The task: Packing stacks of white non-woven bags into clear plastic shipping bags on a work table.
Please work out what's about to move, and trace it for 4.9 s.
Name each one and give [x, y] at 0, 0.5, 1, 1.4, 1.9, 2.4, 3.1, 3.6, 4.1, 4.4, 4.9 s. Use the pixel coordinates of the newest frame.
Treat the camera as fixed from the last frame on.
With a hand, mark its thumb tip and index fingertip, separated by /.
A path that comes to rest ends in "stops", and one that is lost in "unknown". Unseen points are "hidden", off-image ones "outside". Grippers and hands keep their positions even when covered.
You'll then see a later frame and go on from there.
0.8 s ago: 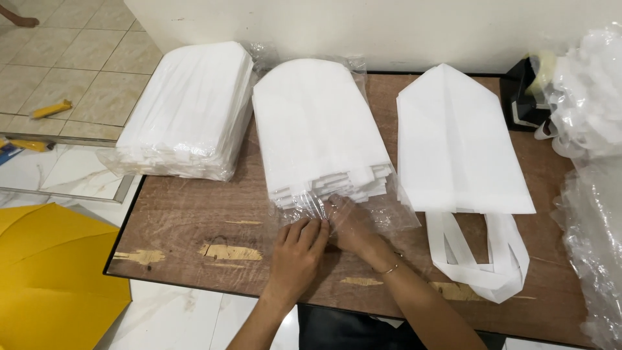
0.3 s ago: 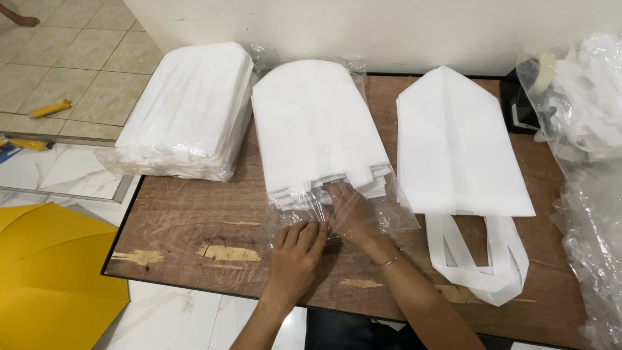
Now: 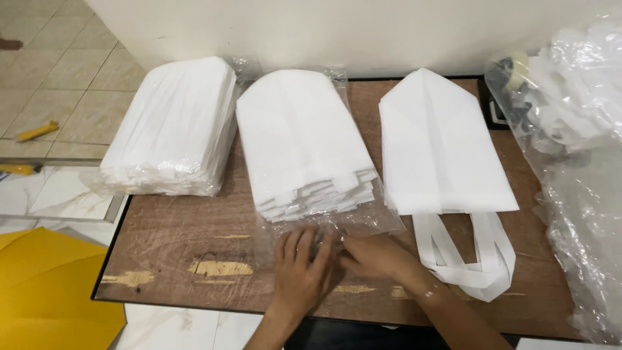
bunch of white non-woven bags: [442, 151] [452, 148] [451, 151] [495, 143] [500, 151] [494, 172] [462, 179] [454, 186] [462, 180] [460, 168] [486, 195]
left hand: [339, 257]/[330, 231] [466, 202]/[435, 168] [440, 197]/[416, 174] [445, 184]/[417, 171] [463, 211]/[422, 159] [450, 217]/[419, 168] [414, 242]/[408, 201] [424, 222]/[409, 220] [422, 220]/[413, 197] [437, 226]/[417, 192] [458, 262]/[443, 225]
right hand: [342, 259]/[349, 257] [476, 190]/[503, 174] [496, 179]/[505, 158] [558, 148]/[571, 137] [592, 149]/[593, 144] [540, 224]/[573, 184] [525, 228]/[530, 203] [509, 226]/[508, 221] [539, 247]/[523, 227] [536, 265]/[543, 243] [573, 224]/[530, 203]

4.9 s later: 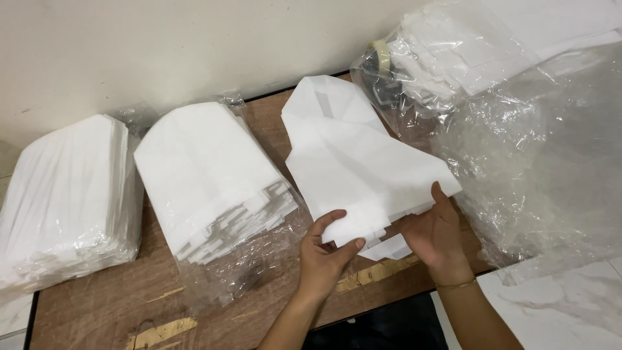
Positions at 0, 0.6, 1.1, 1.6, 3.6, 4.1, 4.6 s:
bunch of white non-woven bags: [364, 177] [363, 179] [374, 186] [376, 188] [342, 297] [311, 307] [342, 277]
left hand: [363, 243]/[346, 214] [358, 232]/[340, 233] [375, 244]/[357, 246] [380, 251]/[370, 248] [246, 235]/[222, 212] [260, 238]/[227, 206] [253, 238]/[222, 219]
right hand: [433, 180]/[407, 171] [412, 200]/[413, 186] [400, 208]/[393, 199] [406, 215]/[401, 211] [400, 333]/[403, 328] [376, 343]/[373, 328] [399, 318]/[383, 325]

